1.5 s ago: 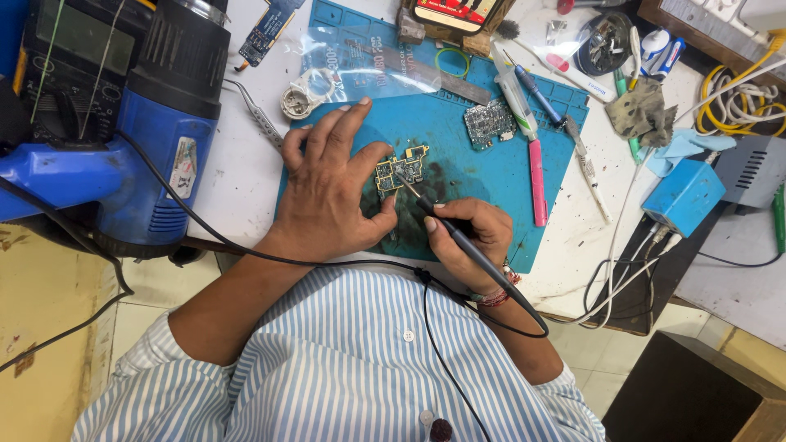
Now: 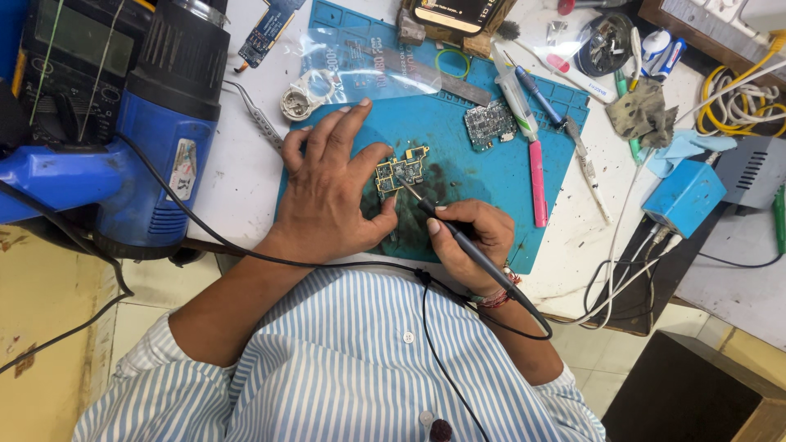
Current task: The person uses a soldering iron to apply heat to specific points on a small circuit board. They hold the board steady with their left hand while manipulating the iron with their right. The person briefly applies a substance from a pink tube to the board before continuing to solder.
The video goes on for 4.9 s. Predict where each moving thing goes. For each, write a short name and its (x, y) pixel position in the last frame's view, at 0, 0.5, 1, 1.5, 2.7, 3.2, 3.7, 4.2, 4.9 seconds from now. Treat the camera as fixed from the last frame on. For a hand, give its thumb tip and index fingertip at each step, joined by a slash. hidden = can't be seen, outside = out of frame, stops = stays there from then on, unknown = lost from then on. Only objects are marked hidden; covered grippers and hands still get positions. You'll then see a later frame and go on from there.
right hand: (435, 220)/(443, 213) (436, 220)/(444, 213) (437, 219)/(443, 213) (440, 217)/(447, 210) (452, 217)/(460, 212) (445, 216)/(456, 211) stops

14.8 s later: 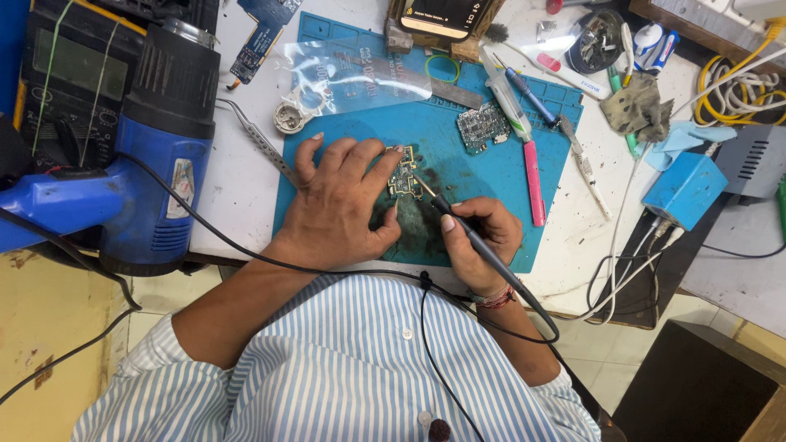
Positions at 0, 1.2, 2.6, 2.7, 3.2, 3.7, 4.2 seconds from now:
left hand: (394, 214)/(396, 152) (386, 213)/(377, 164) stops
right hand: (449, 216)/(458, 209) (438, 225)/(445, 216) (438, 222)/(446, 213) (437, 226)/(444, 216) (434, 228)/(443, 216) (438, 223)/(447, 215) (440, 220)/(449, 213)

